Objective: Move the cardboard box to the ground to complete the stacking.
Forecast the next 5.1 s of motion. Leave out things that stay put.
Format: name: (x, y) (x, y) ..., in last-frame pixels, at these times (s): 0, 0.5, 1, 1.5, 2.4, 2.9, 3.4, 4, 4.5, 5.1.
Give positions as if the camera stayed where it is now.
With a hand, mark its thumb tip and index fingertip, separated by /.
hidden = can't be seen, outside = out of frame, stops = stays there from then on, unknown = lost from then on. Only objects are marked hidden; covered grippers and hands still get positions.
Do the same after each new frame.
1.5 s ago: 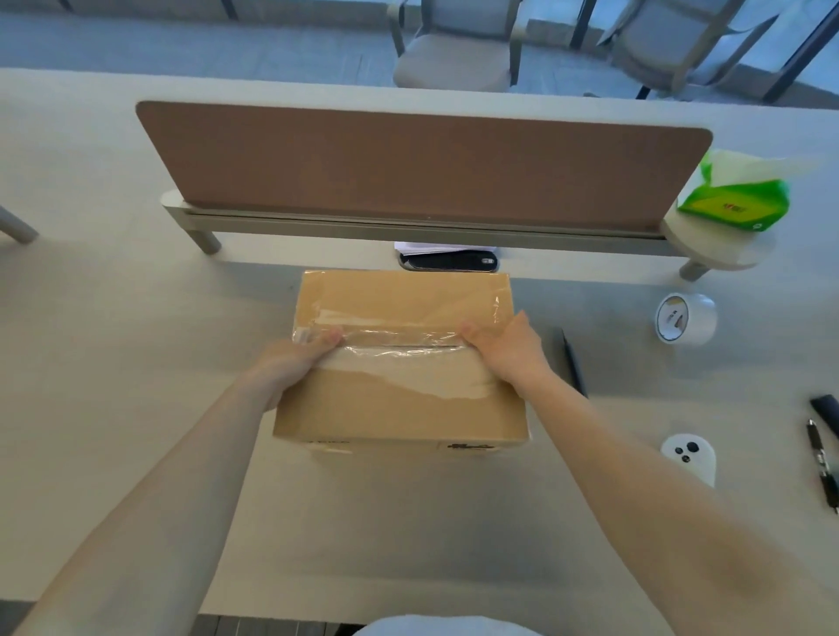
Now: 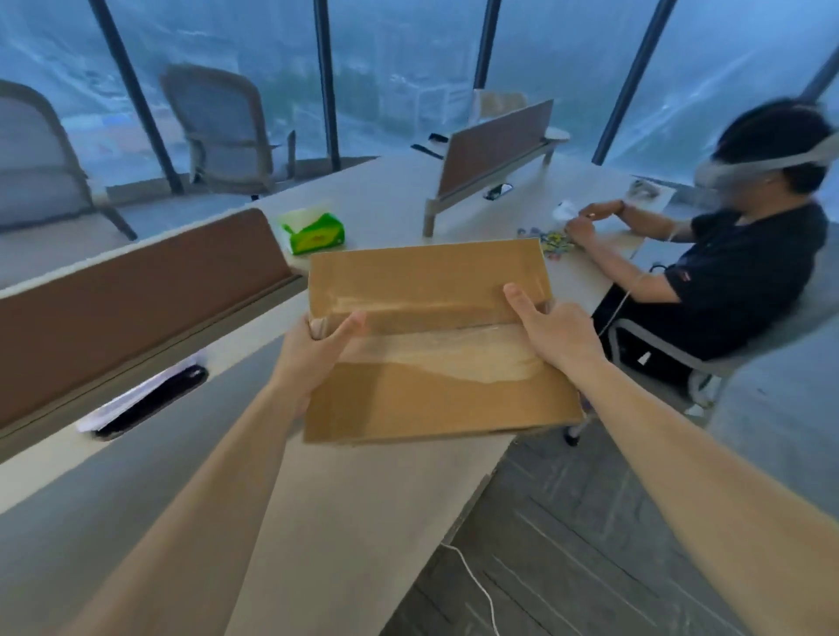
taped brown cardboard box: (437, 341) (688, 356) outside outside outside outside outside outside outside outside
left hand: (366, 310)/(351, 320) (629, 318)/(607, 316) (820, 369)/(783, 355) outside outside outside outside outside outside outside
right hand: (509, 285)/(529, 332) (783, 326)/(828, 375) outside outside outside outside outside outside outside outside

